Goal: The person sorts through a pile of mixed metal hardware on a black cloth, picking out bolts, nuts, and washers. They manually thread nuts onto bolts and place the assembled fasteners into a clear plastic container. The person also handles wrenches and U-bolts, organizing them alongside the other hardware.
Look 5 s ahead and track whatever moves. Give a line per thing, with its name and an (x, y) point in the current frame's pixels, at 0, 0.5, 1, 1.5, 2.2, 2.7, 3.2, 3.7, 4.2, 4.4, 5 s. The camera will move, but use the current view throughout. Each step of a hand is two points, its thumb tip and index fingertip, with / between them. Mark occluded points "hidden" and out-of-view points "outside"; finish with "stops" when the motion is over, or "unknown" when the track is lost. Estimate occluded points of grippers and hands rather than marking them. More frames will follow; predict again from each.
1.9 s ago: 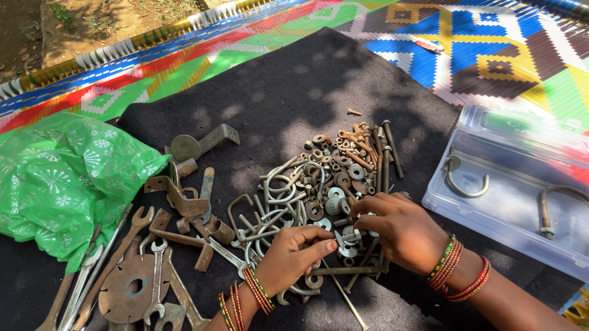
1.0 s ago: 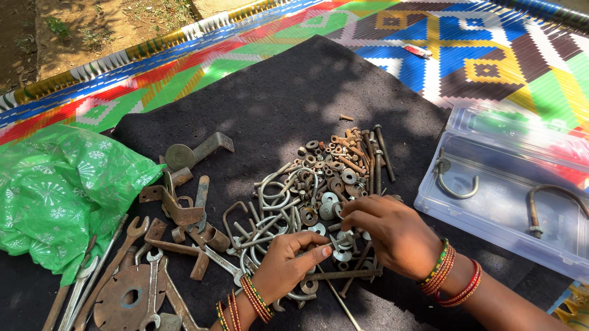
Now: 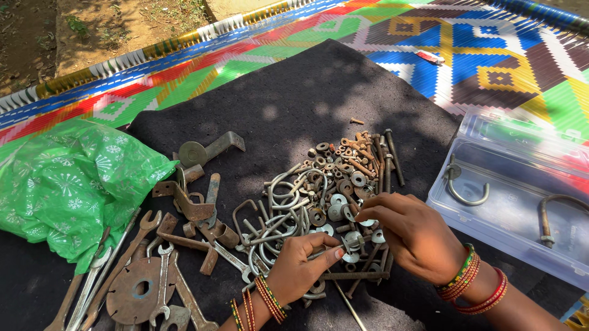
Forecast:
left hand: (342, 252)/(342, 252) (342, 247)/(342, 251) (342, 247)/(341, 251) (344, 249)/(341, 253) (345, 252)/(343, 256) (344, 252)/(341, 254) (344, 253)/(342, 254) (342, 254)/(338, 249) (341, 255)/(339, 248) (340, 255)/(338, 248) (344, 252)/(346, 240)
right hand: (384, 234)/(359, 217) (364, 243)/(358, 225) (361, 243)/(360, 228) (362, 239)/(362, 238) (361, 241)/(366, 238) (359, 251)/(357, 236) (363, 246)/(355, 232) (392, 247)/(352, 232) (392, 247)/(357, 235) (386, 252)/(351, 231) (387, 238)/(362, 228)

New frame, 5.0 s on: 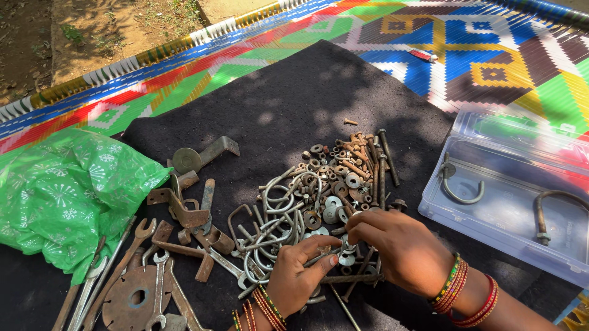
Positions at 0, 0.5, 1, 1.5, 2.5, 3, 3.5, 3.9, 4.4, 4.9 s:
left hand: (337, 256)/(340, 244) (335, 256)/(331, 249) (337, 259)/(332, 253) (337, 260)/(333, 256) (335, 264)/(330, 239) (334, 261)/(328, 240) (333, 262)/(327, 238) (332, 262)/(327, 238) (331, 265)/(326, 249) (334, 261)/(328, 252)
right hand: (379, 241)/(354, 232) (374, 249)/(347, 236) (376, 255)/(344, 236) (375, 253)/(344, 232) (370, 258)/(343, 239) (370, 254)/(343, 238) (372, 258)/(342, 241) (367, 257)/(341, 243) (347, 262)/(342, 247) (344, 255)/(340, 240)

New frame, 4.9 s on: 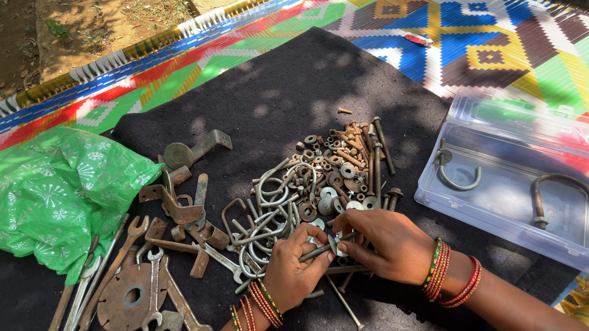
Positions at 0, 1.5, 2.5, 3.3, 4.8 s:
long steel J-bolt with nut: (316, 253) (317, 254) (317, 254) (405, 135) (459, 177)
left hand: (331, 252)/(325, 243) (332, 254)/(325, 247) (332, 251)/(332, 244) (332, 243)/(328, 225) (331, 245)/(332, 242)
right hand: (341, 246)/(337, 231) (339, 246)/(341, 239) (345, 239)/(339, 228) (483, 131)/(469, 132) (478, 154)/(477, 143)

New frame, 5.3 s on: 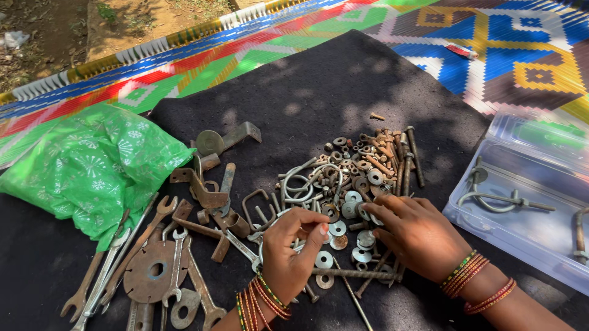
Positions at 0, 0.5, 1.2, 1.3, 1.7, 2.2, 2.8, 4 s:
curved steel hook bolt: hidden (283, 217) (260, 211) (249, 209) (239, 188) (252, 289) hidden (218, 269)
left hand: (324, 225)/(325, 222) (282, 227)/(274, 214) (258, 217)/(250, 214) (253, 211)/(244, 207) (217, 189)/(216, 192) (278, 291)/(273, 285) (274, 261)/(271, 259) (269, 263)/(273, 257)
right hand: (378, 234)/(366, 204) (372, 236)/(358, 215) stops

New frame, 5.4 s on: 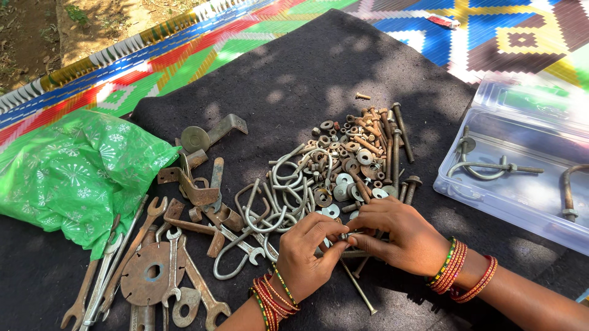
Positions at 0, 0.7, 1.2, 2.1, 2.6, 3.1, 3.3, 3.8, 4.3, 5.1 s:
small silver bolt with nuts: (343, 236) (349, 232) (346, 234) (353, 238) (352, 238) (345, 231) (342, 230) (326, 213) (323, 206) (332, 219)
left hand: (346, 242)/(344, 230) (347, 240)/(343, 226) (346, 240)/(344, 226) (353, 249)/(353, 234) (351, 243)/(352, 229) (344, 238)/(339, 224) (343, 238)/(337, 223) (324, 218)/(322, 210) (322, 214)/(321, 211) (329, 228)/(327, 220)
right hand: (351, 243)/(352, 233) (356, 241)/(351, 227) (353, 240)/(353, 232) (361, 243)/(363, 240) (357, 244)/(357, 232) (360, 235)/(357, 224) (355, 239)/(354, 226) (411, 169)/(402, 155) (403, 193)/(382, 177) (399, 188)/(385, 163)

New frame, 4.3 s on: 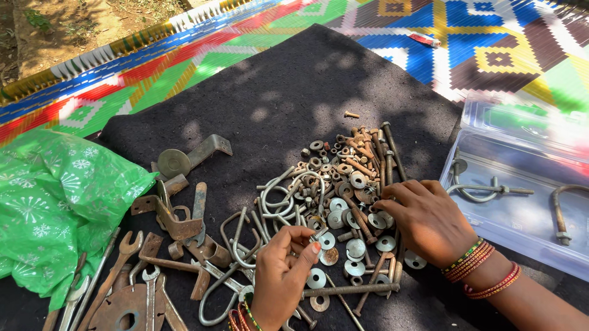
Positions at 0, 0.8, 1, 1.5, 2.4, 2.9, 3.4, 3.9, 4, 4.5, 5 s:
small silver bolt with nuts: (318, 235) (328, 250) (328, 253) (332, 262) (335, 263) (331, 259) (330, 257) (329, 259) (330, 259) (333, 260) (335, 260)
left hand: (317, 245)/(315, 240) (325, 260)/(322, 251) (327, 262)/(323, 252) (330, 272)/(327, 259) (332, 273)/(330, 262) (331, 267)/(325, 254) (328, 266)/(320, 252) (330, 269)/(320, 257) (330, 272)/(320, 258) (330, 269)/(324, 255) (332, 271)/(324, 254)
right hand: (398, 217)/(376, 201) (395, 213)/(380, 187) (397, 219)/(375, 192) (345, 161)/(342, 161) (325, 149)/(331, 145) (350, 247)/(349, 237) (343, 248)/(333, 234) (340, 256)/(330, 236) (340, 255)/(330, 238) (340, 265)/(334, 253) (341, 262)/(336, 247)

